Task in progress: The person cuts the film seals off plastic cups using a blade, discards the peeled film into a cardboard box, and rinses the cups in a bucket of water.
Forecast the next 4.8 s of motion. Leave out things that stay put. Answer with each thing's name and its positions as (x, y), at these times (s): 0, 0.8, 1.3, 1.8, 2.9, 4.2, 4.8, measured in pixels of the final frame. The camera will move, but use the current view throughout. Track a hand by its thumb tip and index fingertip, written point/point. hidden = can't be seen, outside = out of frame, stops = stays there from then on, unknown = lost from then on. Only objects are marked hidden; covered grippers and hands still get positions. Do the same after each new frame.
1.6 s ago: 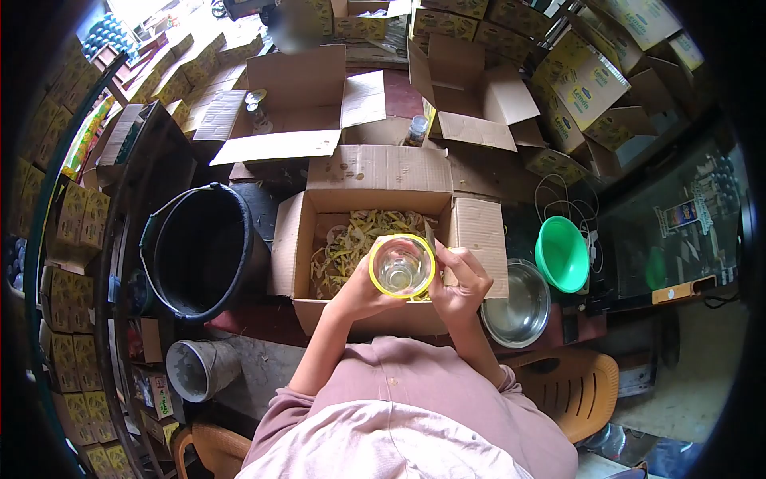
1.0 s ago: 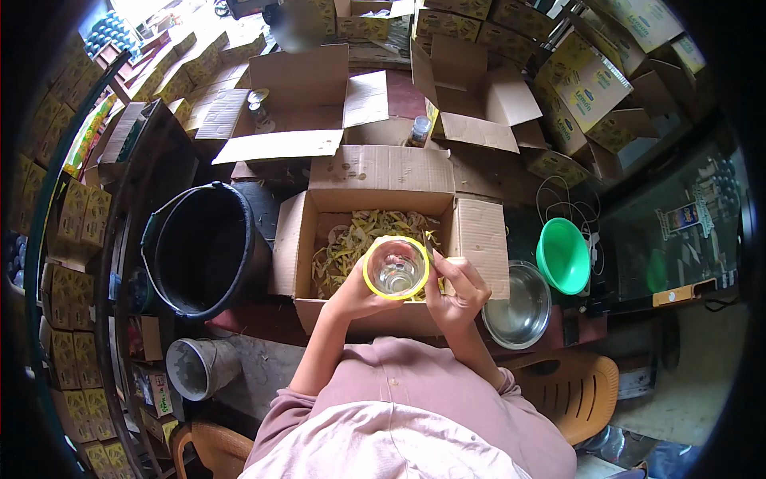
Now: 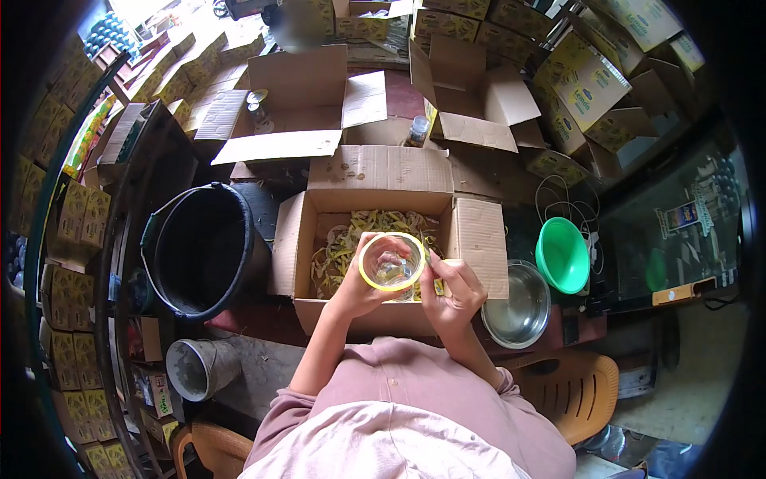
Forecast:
clear plastic cup with trimmed yellow rim: (391, 262) (393, 258) (398, 267) (380, 271) (369, 312) (373, 336) (314, 312)
flat metal blade: (429, 251) (432, 247) (427, 244) (461, 232) (531, 315) (559, 277) (547, 260)
left hand: (412, 290)/(396, 242) (408, 283)/(401, 237) (408, 292)/(408, 249) (376, 283)/(384, 235) (365, 322)/(363, 276) (380, 350)/(364, 305) (341, 334)/(308, 290)
right hand: (428, 267)/(431, 253) (431, 264)/(435, 251) (429, 260)/(430, 246) (447, 248)/(457, 243) (524, 328)/(520, 302) (553, 285)/(553, 263) (544, 270)/(545, 262)

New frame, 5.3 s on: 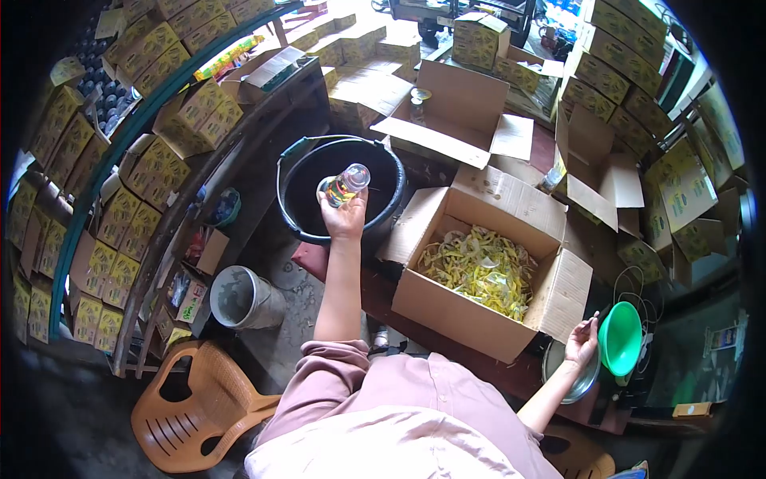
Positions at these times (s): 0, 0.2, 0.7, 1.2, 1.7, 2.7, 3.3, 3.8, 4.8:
clear plastic cup with trimmed yellow rim: (345, 186) (347, 188) (320, 190) (469, 121) (557, 169) (542, 178) (545, 173) stops
flat metal blade: (595, 317) (596, 312) (614, 308) (620, 356) (609, 361) (617, 336) (566, 240) (547, 232) (507, 247)
plastic cup with yellow lemon film seal: (416, 113) (416, 113) (416, 113) (416, 113) (416, 113) (416, 113) (415, 107) (421, 126) (421, 159)
left hand: (317, 190)/(335, 174) (324, 194)/(338, 178) (311, 193)/(326, 177) (481, 143)/(477, 129) (554, 161)/(556, 153) (542, 182)/(557, 164) (433, 104)/(411, 96) (426, 116)/(420, 105) (395, 174)/(427, 154)
right hand: (594, 322)/(597, 313) (597, 316)/(600, 306) (609, 315)/(612, 305) (615, 360)/(618, 354) (613, 363)/(614, 361) (611, 341)/(613, 341) (562, 249)/(572, 239) (545, 241)/(554, 232) (502, 262)/(510, 248)

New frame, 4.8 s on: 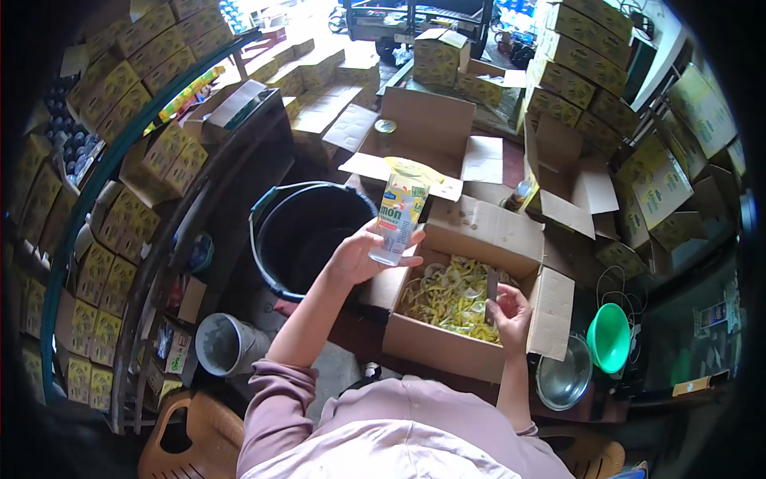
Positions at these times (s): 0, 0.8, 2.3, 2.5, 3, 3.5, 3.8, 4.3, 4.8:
flat metal blade: (492, 287) (395, 231) (320, 202) (320, 200) (322, 206) (338, 221) (334, 210) (326, 213) (327, 216)
plastic cup with yellow lemon film seal: (400, 213) (325, 214) (324, 214) (326, 214) (325, 214) (326, 214) (331, 218) (334, 222) (335, 223)
left hand: (378, 240)/(407, 211) (339, 223)/(330, 202) (342, 221)/(323, 198) (343, 221)/(324, 198) (341, 221)/(322, 198) (340, 223)/(325, 197) (344, 233)/(336, 202) (345, 239)/(342, 207) (345, 238)/(342, 210)
right hand: (488, 303)/(495, 288) (401, 247)/(399, 230) (336, 216)/(325, 202) (337, 216)/(325, 202) (337, 220)/(326, 210) (359, 231)/(345, 222) (360, 213)/(341, 208) (352, 214)/(332, 211) (352, 217)/(334, 216)

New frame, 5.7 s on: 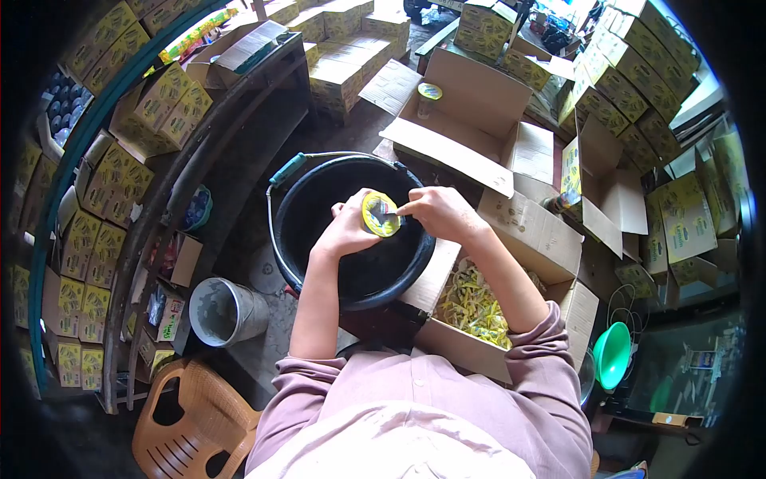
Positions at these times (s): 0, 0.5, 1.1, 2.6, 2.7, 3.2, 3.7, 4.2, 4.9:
flat metal blade: (388, 213) (477, 258) (537, 326) (599, 372) (600, 369) (601, 361) (603, 361) (604, 368) (595, 335)
plastic cup with yellow lemon film seal: (376, 216) (356, 230) (342, 219) (352, 273) (354, 272) (358, 269) (364, 265) (360, 273) (508, 269)
left hand: (387, 234)/(381, 203) (375, 241)/(373, 211) (356, 235)/(360, 216) (373, 287)/(339, 268) (377, 283)/(341, 265) (377, 269)/(341, 255) (378, 274)/(346, 257) (371, 282)/(341, 264) (523, 260)/(512, 243)
right hand: (418, 214)/(401, 213) (490, 274)/(487, 259) (532, 338)/(546, 325) (592, 384)/(602, 374) (594, 380)/(604, 371) (595, 372)/(605, 364) (597, 374)/(607, 365) (597, 379)/(608, 370) (586, 351)/(599, 337)

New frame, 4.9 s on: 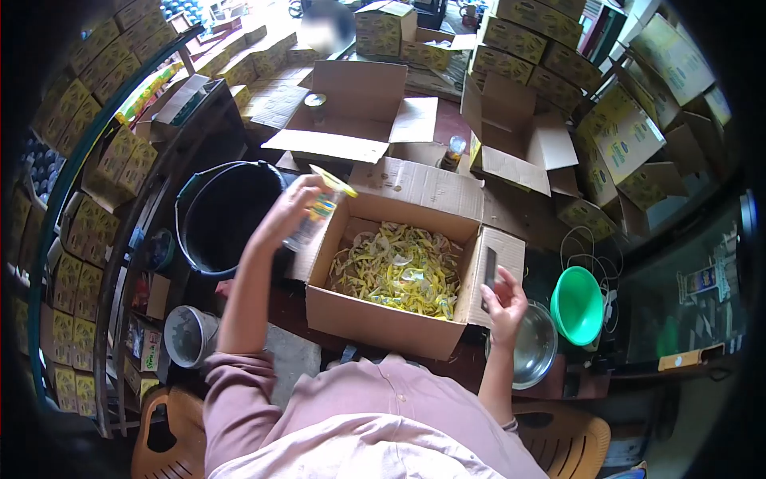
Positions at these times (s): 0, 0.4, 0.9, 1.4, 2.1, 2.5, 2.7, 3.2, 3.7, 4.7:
flat metal blade: (490, 268) (450, 249) (435, 257) (429, 260) (426, 261) (423, 267) (426, 265) stops
plastic cup with yellow lemon film seal: (316, 207) (412, 248) (408, 258) (410, 263) (403, 258) stops
left hand: (317, 192)/(322, 186) (420, 274)/(414, 229) (409, 283)/(409, 233) (406, 286)/(411, 236) (408, 284)/(400, 239) (408, 288)/(401, 249) (406, 287)/(398, 242) (404, 291)/(400, 242) (406, 291)/(401, 243) (408, 285)/(402, 251)
right hand: (483, 289)/(497, 270) (480, 263)/(476, 251) (464, 269)/(458, 259) (453, 274)/(448, 260) (454, 263)/(451, 239) (444, 267)/(448, 238) (453, 265)/(456, 235) (452, 269)/(454, 236) (452, 268)/(451, 240) (446, 265)/(444, 236)

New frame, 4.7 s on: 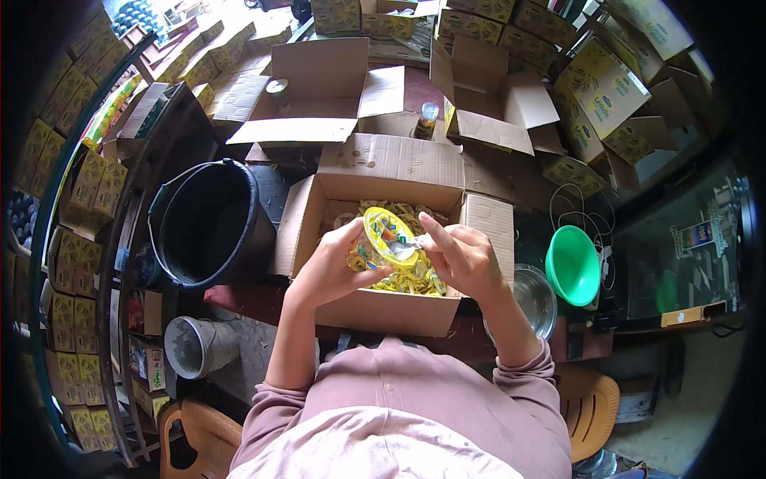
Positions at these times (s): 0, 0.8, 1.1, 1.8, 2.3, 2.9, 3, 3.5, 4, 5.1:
flat metal blade: (408, 244) (406, 236) (405, 231) (407, 220) (409, 209) (413, 218) (411, 220) (400, 236) (403, 215) (415, 223)
plastic cup with yellow lemon film seal: (379, 244) (375, 251) (373, 248) (378, 246) (385, 226) (384, 238) (385, 242) (386, 261) (395, 225) (398, 234)
left hand: (391, 271)/(380, 234) (387, 269)/(389, 238) (379, 264)/(386, 236) (363, 241)/(399, 228) (401, 247)/(383, 206) (403, 263)/(402, 219) (401, 268)/(407, 225) (372, 281)/(409, 276) (412, 250)/(395, 202) (408, 266)/(411, 235)
right hand: (430, 245)/(422, 214) (423, 235)/(412, 204) (426, 231)/(415, 200) (419, 221)/(410, 189) (422, 218)/(412, 179) (421, 225)/(412, 192) (421, 228)/(413, 194) (420, 236)/(411, 210) (428, 220)/(422, 186) (433, 232)/(427, 203)

